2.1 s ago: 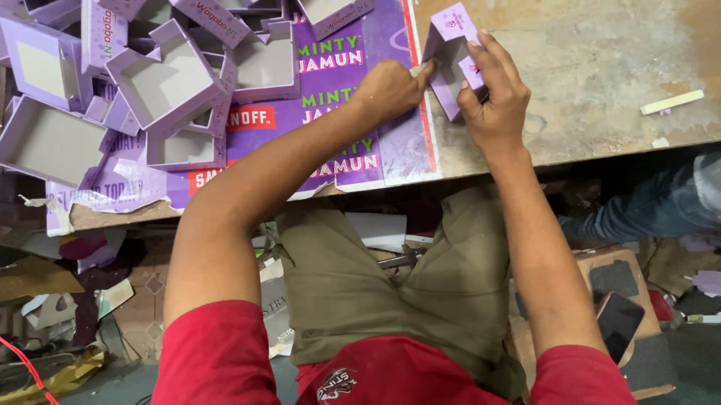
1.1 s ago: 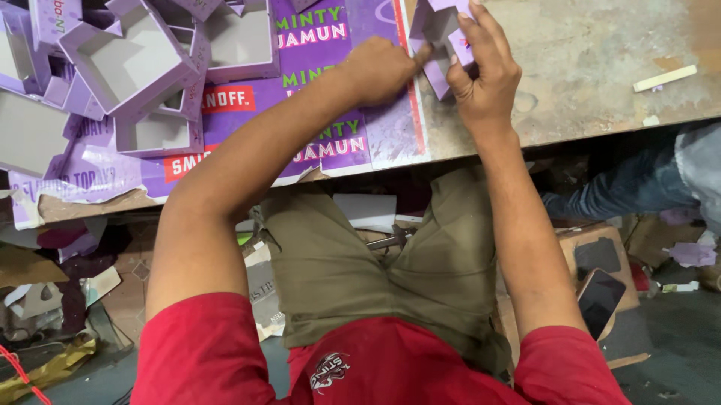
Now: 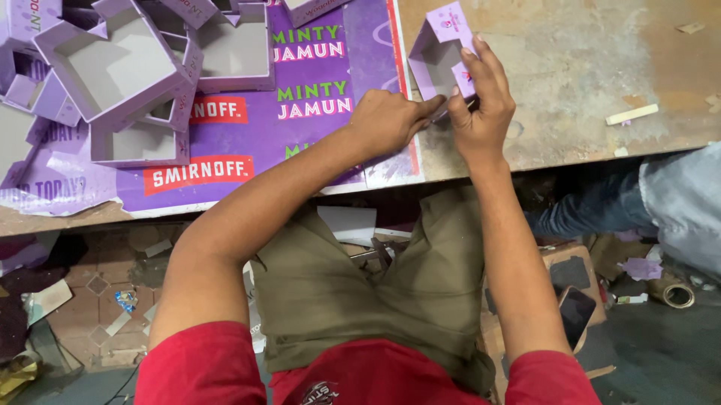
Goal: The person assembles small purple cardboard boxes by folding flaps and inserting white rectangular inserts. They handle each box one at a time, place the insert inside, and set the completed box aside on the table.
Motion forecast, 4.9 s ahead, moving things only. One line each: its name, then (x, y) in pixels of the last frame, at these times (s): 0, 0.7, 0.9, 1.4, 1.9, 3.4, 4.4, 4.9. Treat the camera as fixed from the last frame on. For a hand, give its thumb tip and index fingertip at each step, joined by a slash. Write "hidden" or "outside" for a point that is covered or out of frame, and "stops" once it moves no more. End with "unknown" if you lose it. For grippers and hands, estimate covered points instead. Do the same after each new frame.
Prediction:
small purple cardboard box: (444, 58) (436, 43) (435, 42) (438, 49) (428, 46) (415, 44) (438, 53) (459, 81)
flat off-white folding stick: (437, 111) hidden hidden hidden hidden hidden (416, 113) (418, 97)
left hand: (429, 124)/(443, 97) (424, 102)/(433, 79) (422, 98)/(432, 76) (396, 53)/(417, 24) (419, 100)/(430, 74) (416, 101)/(427, 74) (410, 132)/(416, 96) (381, 87)/(413, 36)
right hand: (450, 87)/(464, 50) (442, 67)/(456, 23) (443, 65)/(458, 21) (449, 63)/(458, 23) (445, 62)/(452, 23) (439, 67)/(440, 30) (456, 68)/(475, 27) (429, 125)/(484, 82)

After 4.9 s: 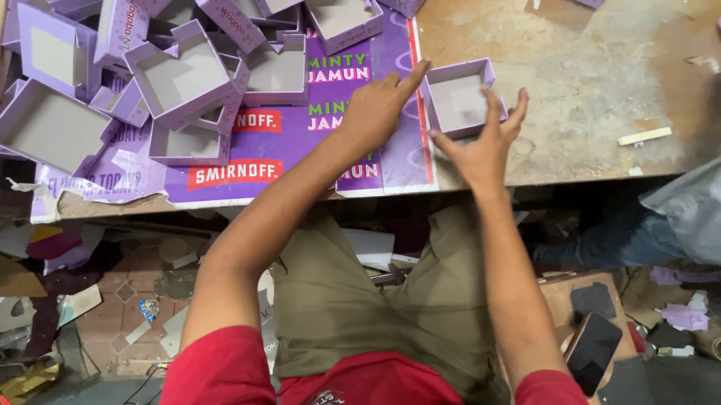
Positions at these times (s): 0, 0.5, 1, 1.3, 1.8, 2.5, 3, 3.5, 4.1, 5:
flat off-white folding stick: (428, 111) (430, 97) (431, 83) (460, 137) (444, 101) (445, 114) (440, 88) (429, 66) (453, 132) (386, 51)
left hand: (396, 102)/(423, 59) (410, 86)/(428, 59) (413, 101)/(434, 76) (427, 150)/(453, 126) (433, 102)/(440, 89) (437, 119)/(441, 109) (429, 94)/(437, 78) (421, 79)/(426, 62) (439, 137)/(447, 121) (379, 69)/(381, 46)
right hand: (437, 134)/(485, 98) (437, 133)/(471, 129) (435, 133)/(470, 129) (437, 128)/(470, 125) (434, 130)/(467, 125) (436, 129)/(466, 125) (433, 129)/(466, 126) (434, 128)/(468, 127) (441, 131)/(469, 128) (426, 133)/(460, 123)

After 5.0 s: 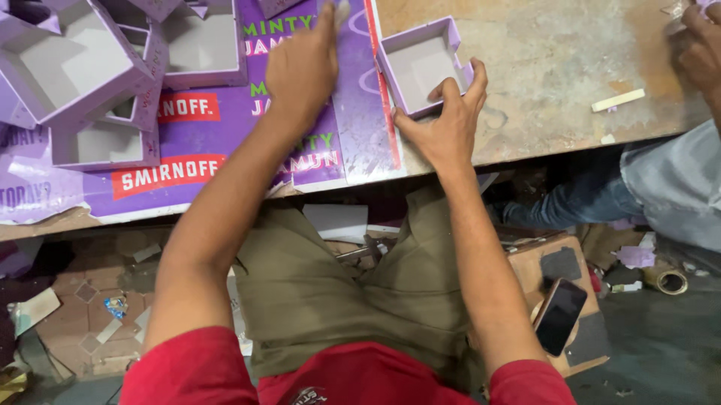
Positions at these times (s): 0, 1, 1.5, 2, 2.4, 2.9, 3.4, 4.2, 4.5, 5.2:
small purple cardboard box: (425, 68) (394, 85) (398, 85) (400, 91) (404, 83) (430, 98) (431, 85) (428, 97) outside hidden
flat off-white folding stick: (340, 13) (417, 64) (428, 74) (404, 30) (431, 75) (328, 68) (326, 65) outside stops
left hand: (335, 39)/(334, 8) (414, 78)/(417, 51) (418, 78)/(417, 54) (398, 39)/(395, 16) (417, 85)/(419, 57) (314, 85)/(317, 52) (321, 84)/(311, 56) (348, 14)/outside (355, 14)/(349, 11) (357, 9)/(345, 14)
right hand: (398, 112)/(437, 97) (423, 106)/(405, 103) (423, 105)/(407, 98) (427, 108)/(412, 97) (431, 107)/(414, 98) (440, 141)/(436, 125) (414, 145)/(401, 117) (405, 137)/(414, 124) outside unknown

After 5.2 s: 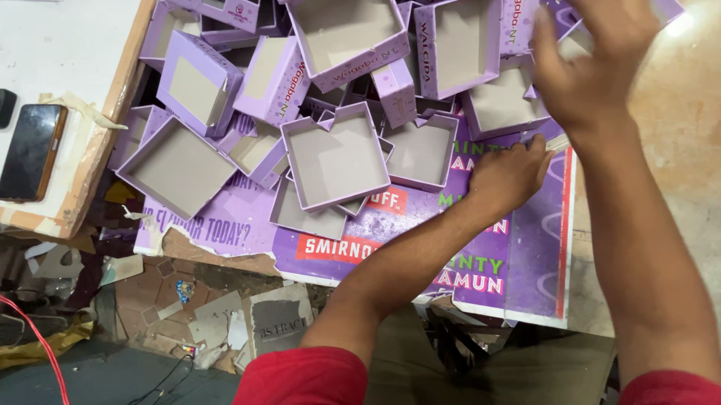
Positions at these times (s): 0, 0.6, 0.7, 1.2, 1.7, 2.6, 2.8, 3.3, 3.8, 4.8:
flat off-white folding stick: (554, 144) (550, 151) (552, 149) (546, 131) (549, 134) (550, 133) (550, 133) (548, 132) (598, 137) (566, 128)
left hand: (550, 155)/(533, 150) (548, 160)/(532, 145) (547, 160)/(530, 147) (544, 144)/(524, 136) (542, 144)/(524, 136) (545, 144)/(526, 138) (546, 144)/(526, 139) (546, 145)/(526, 141) (579, 157)/(574, 135) (575, 144)/(562, 119)

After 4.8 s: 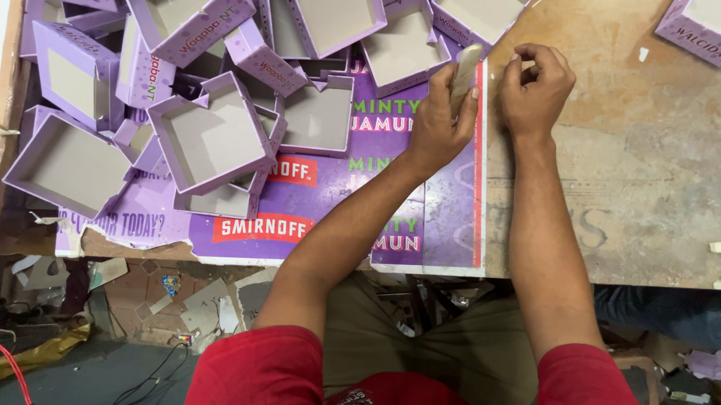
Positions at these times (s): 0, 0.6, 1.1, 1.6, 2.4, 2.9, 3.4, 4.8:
flat off-white folding stick: (464, 77) (470, 84) (446, 100) (432, 89) (453, 98) (455, 96) (455, 88) (458, 101)
left hand: (476, 92)/(458, 66) (475, 93)/(463, 81) (461, 90)/(459, 87) (447, 86)/(447, 77) (463, 96)/(460, 86) (464, 95)/(460, 81) (464, 94)/(459, 80) (465, 101)/(458, 89)
right hand: (520, 56)/(518, 50) (520, 53)/(518, 49) (510, 56)/(509, 51) (436, 130)/(430, 71) (439, 130)/(426, 94) (441, 126)/(428, 92) (445, 123)/(426, 92) (447, 130)/(428, 101)

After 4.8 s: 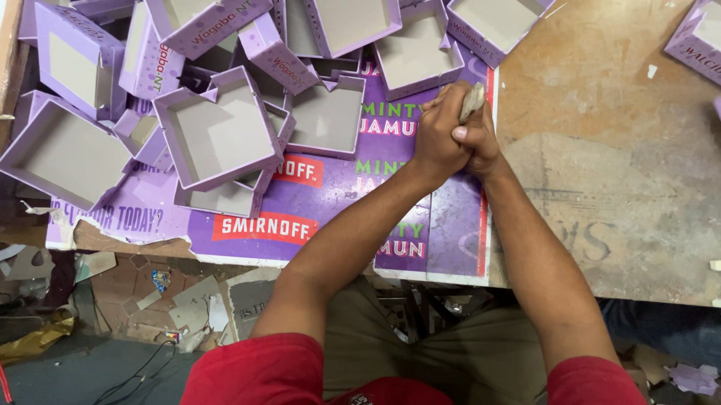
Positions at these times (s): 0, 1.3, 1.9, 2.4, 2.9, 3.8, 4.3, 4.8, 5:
flat off-white folding stick: (472, 102) (476, 102) (474, 103) (475, 98) (476, 97) (484, 89) (488, 92) (491, 103) (508, 132)
small purple cardboard box: (718, 107) (718, 107) (718, 107) (718, 107) (718, 107) (587, 162) (539, 181) (498, 207) (492, 206)
left hand: (479, 103)/(472, 91) (480, 103)/(475, 96) (480, 105)/(474, 97) (478, 105)/(472, 93) (481, 104)/(473, 97) (482, 100)/(474, 90) (484, 104)/(476, 94) (489, 122)/(478, 106) (482, 150)/(479, 130)

